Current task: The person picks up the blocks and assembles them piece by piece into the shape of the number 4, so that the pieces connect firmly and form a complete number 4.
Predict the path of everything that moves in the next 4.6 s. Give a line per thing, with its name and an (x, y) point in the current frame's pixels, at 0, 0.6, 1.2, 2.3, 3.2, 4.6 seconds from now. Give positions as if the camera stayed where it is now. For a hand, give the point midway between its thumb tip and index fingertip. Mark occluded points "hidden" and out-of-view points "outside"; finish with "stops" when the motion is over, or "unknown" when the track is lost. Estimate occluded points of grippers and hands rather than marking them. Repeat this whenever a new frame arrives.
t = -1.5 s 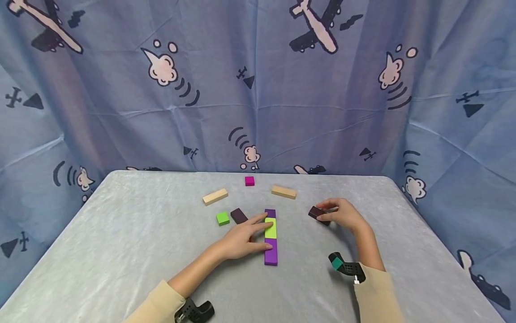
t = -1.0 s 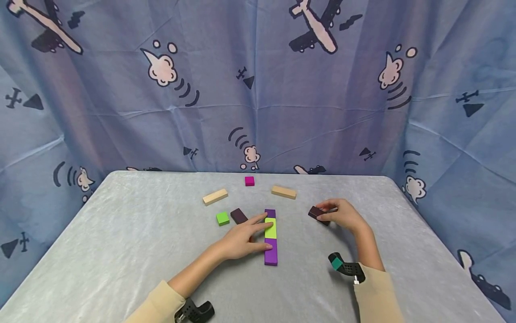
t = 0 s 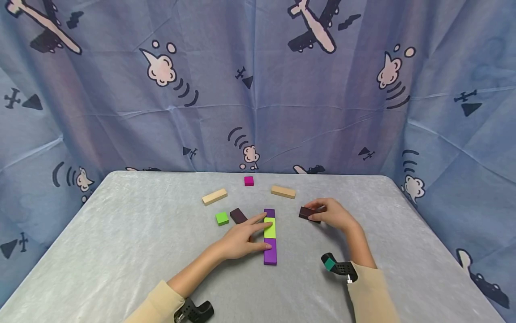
dark brown rectangular block: (310, 214) (302, 215) (297, 215) (291, 215) (286, 215) (286, 215)
right hand: (315, 213) (307, 213) (303, 213) (296, 213) (291, 213) (291, 213)

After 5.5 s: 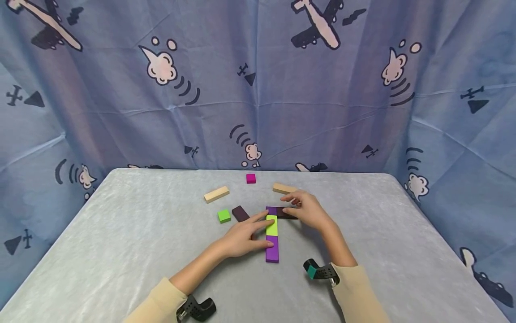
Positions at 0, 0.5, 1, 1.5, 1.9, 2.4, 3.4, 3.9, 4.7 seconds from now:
left hand: (282, 231) (282, 231) (283, 231) (283, 231) (280, 229) (269, 215) (257, 212) stops
right hand: (291, 204) (288, 209) (282, 215) stops

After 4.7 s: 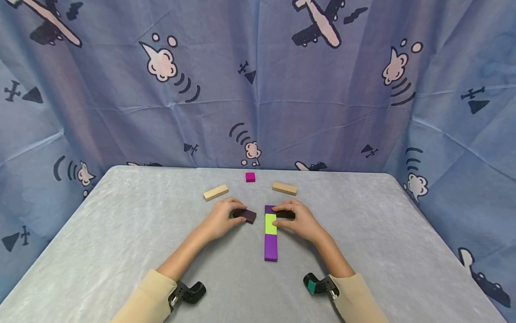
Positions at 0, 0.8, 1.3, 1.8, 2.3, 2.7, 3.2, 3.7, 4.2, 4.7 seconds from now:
dark brown rectangular block: (246, 215) (246, 214) (248, 212) (249, 210) (251, 209) stops
left hand: (254, 213) (259, 213) (260, 210) (263, 208) (265, 207) stops

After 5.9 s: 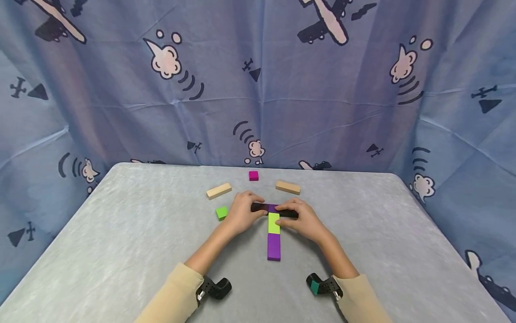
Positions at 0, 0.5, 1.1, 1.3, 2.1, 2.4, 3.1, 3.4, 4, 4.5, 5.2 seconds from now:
left hand: (274, 207) (277, 212) (279, 214) stops
right hand: (285, 215) (284, 215) (284, 215) (284, 215) (297, 201) (300, 198) (300, 192) (300, 191) (301, 183) (302, 181) (297, 187)

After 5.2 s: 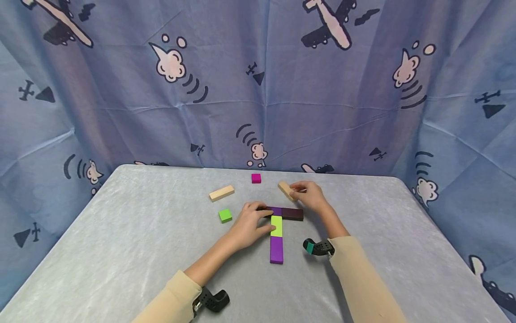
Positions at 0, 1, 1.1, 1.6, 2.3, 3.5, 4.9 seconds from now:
long light wooden block: (287, 191) (285, 191) (285, 192) (282, 192) (280, 194) (276, 196) (276, 196)
right hand: (299, 190) (295, 185) (295, 185) (293, 186) (290, 188) (287, 191) (286, 192)

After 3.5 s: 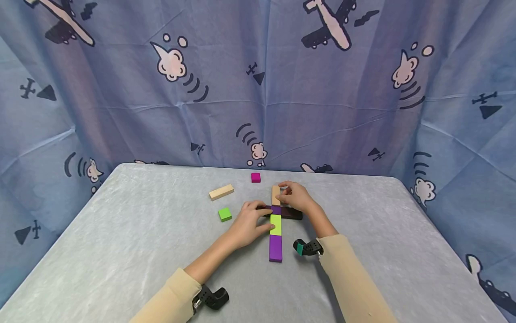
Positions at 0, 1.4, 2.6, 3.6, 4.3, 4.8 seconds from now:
right hand: (286, 190) (286, 192) (286, 191) (289, 201) (288, 210) (287, 213)

